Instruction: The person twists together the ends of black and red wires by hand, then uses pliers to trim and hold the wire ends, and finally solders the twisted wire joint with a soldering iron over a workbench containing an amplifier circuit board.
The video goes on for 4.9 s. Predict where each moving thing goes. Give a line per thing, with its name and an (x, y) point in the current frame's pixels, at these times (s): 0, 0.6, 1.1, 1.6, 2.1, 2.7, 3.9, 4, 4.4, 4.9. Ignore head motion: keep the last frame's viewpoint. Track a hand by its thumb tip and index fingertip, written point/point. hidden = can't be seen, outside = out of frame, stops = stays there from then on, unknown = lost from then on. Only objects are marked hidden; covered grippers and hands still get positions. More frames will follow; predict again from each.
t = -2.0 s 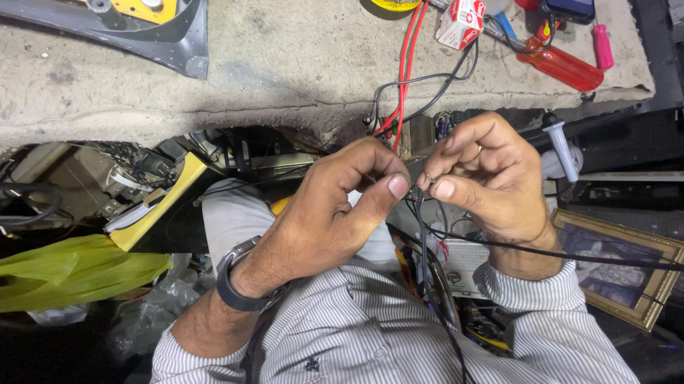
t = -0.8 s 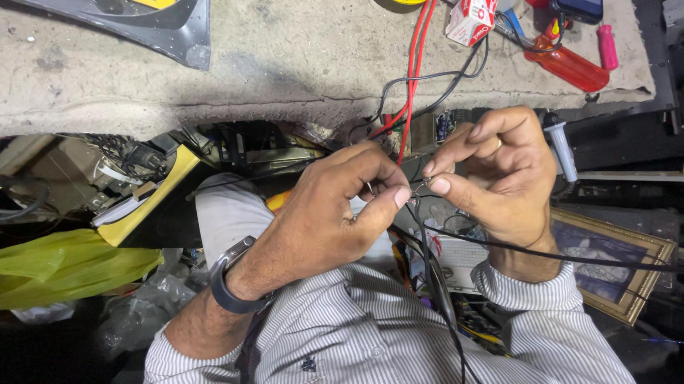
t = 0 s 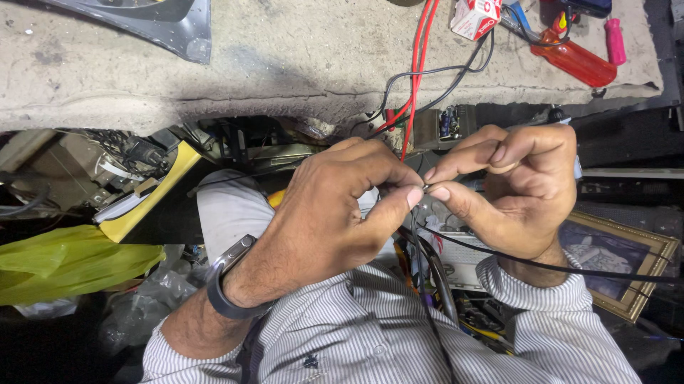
left hand: (416, 199)/(414, 185) (414, 191)/(410, 187) (421, 200)/(413, 191) (422, 207)/(416, 191) (434, 206)/(417, 194) (433, 209)/(425, 189) (424, 202)/(418, 187) (418, 196)/(413, 183) (417, 197)/(410, 183) (416, 204)/(413, 192)
right hand: (438, 182)/(506, 153) (435, 184)/(515, 161) (438, 195)/(509, 174) (438, 191)/(517, 171) (434, 197)/(519, 191) (436, 195)/(503, 174) (443, 187)/(508, 159) (442, 199)/(489, 154) (438, 188)/(488, 148) (438, 200)/(496, 158)

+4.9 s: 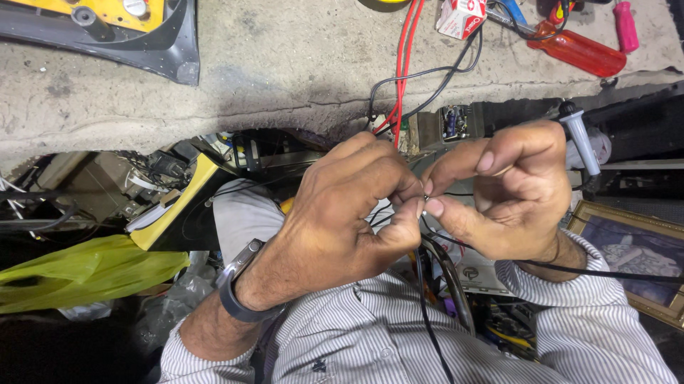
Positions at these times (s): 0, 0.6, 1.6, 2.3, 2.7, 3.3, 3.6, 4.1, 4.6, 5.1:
black wired earphones: (425, 199) (428, 198) (429, 203) (431, 200) (439, 198) (439, 207) (432, 207) (421, 208) (416, 207) (400, 181)
left hand: (412, 208)/(406, 196) (413, 207)/(408, 195) (422, 213)/(409, 197) (414, 215)/(411, 197) (425, 218)/(426, 194) (421, 216)/(419, 203) (419, 207)/(425, 181) (416, 210)/(416, 189) (411, 209)/(402, 195) (393, 178)/(378, 168)
right hand: (439, 203)/(495, 158) (447, 192)/(483, 141) (444, 204)/(477, 154) (449, 199)/(488, 145) (455, 195)/(517, 149) (461, 204)/(511, 165) (448, 194)/(482, 143) (438, 198)/(443, 149) (432, 196)/(424, 144) (413, 197)/(406, 166)

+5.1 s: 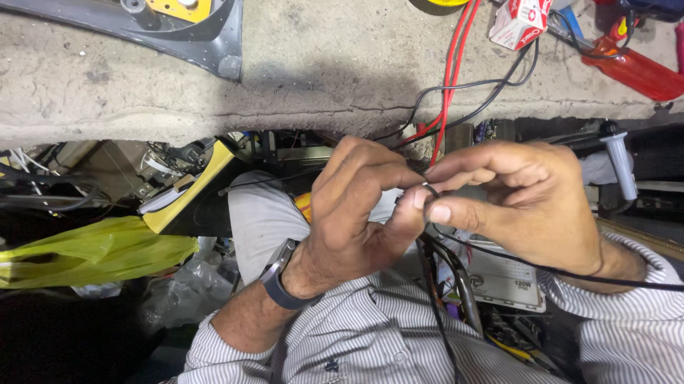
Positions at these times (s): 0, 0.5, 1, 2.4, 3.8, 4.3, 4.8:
black wired earphones: (430, 192) (436, 192) (438, 198) (427, 195) (448, 191) (449, 187) (440, 182)
left hand: (424, 189)/(412, 178) (430, 200)/(422, 187) (426, 206)/(424, 184) (418, 193)/(412, 181) (437, 203)/(439, 185) (434, 198)/(441, 173) (425, 193)/(439, 150)
right hand: (441, 209)/(436, 176) (441, 190)/(459, 179) (448, 195)/(450, 186) (446, 191)/(441, 183) (452, 186)/(467, 168) (456, 181)/(463, 166) (458, 169)/(463, 155)

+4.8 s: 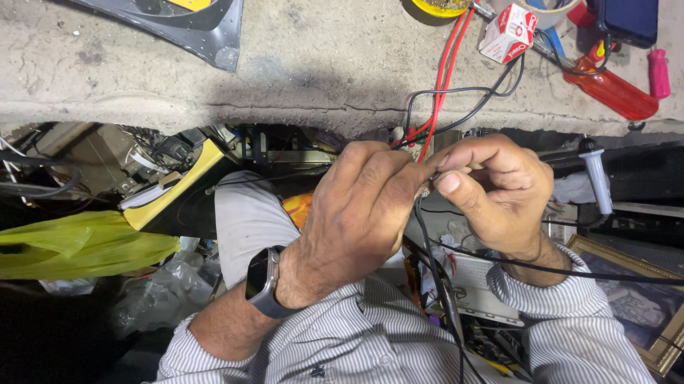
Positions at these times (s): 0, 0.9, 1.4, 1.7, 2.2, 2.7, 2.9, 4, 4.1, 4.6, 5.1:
black wired earphones: (427, 188) (428, 192) (432, 199) (434, 201) (437, 203) (436, 200) (438, 198) (432, 195) (433, 195) (433, 200) (423, 199)
left hand: (413, 198)/(428, 155) (417, 194)/(424, 170) (419, 204)/(436, 169) (421, 209)/(437, 172) (426, 211)/(441, 176) (425, 203)/(433, 179) (424, 203)/(435, 177) (422, 194)/(422, 178) (423, 194)/(423, 179) (425, 211)/(432, 189) (419, 201)/(410, 188)
right hand: (446, 177)/(451, 163) (441, 182)/(448, 169) (448, 190)/(449, 179) (448, 194)/(447, 181) (456, 197)/(452, 181) (453, 188)/(448, 174) (456, 184)/(450, 173) (444, 187)/(450, 174) (444, 188)/(450, 175) (440, 194)/(453, 182) (430, 198)/(439, 185)

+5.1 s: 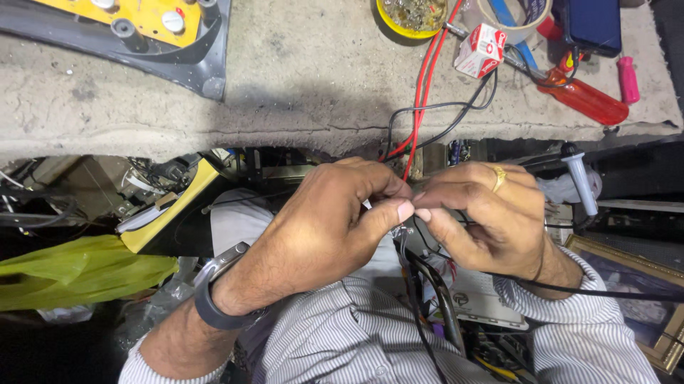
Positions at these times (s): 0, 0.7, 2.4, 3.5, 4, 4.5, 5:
black wired earphones: (413, 209) (413, 162) hidden (423, 0) (426, 70) (413, 90) (399, 116)
left hand: (408, 212)/(399, 199) (393, 170)/(385, 178) (522, 258)/(537, 248) outside (379, 64)/outside (396, 102)/(419, 36) (413, 129)/(401, 62)
right hand: (420, 208)/(428, 195) (443, 144)/(433, 137) unknown

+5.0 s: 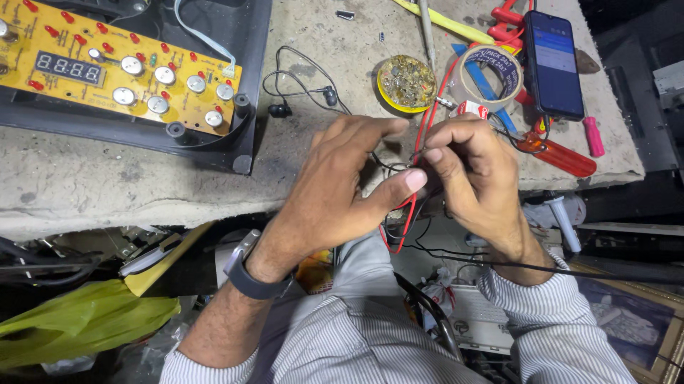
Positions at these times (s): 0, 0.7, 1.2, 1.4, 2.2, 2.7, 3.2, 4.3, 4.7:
black wired earphones: (398, 167) (425, 159) (425, 161) (426, 162) (425, 163) (424, 168) (420, 169) (415, 175) (414, 176)
left hand: (412, 184)/(399, 126) (419, 170)/(415, 160) (419, 172)/(415, 158) (417, 174)/(417, 158) (414, 178)/(415, 160) (415, 178)/(416, 165) (412, 178)/(409, 168) (408, 186)/(404, 173) (407, 188)/(405, 174)
right hand: (431, 147)/(438, 141) (441, 161)/(448, 152) (435, 161)/(440, 153) (433, 159)/(441, 150) (433, 158)/(443, 152) (430, 174)/(435, 163) (425, 173)/(425, 161) (417, 181)/(422, 167) (415, 182)/(424, 172)

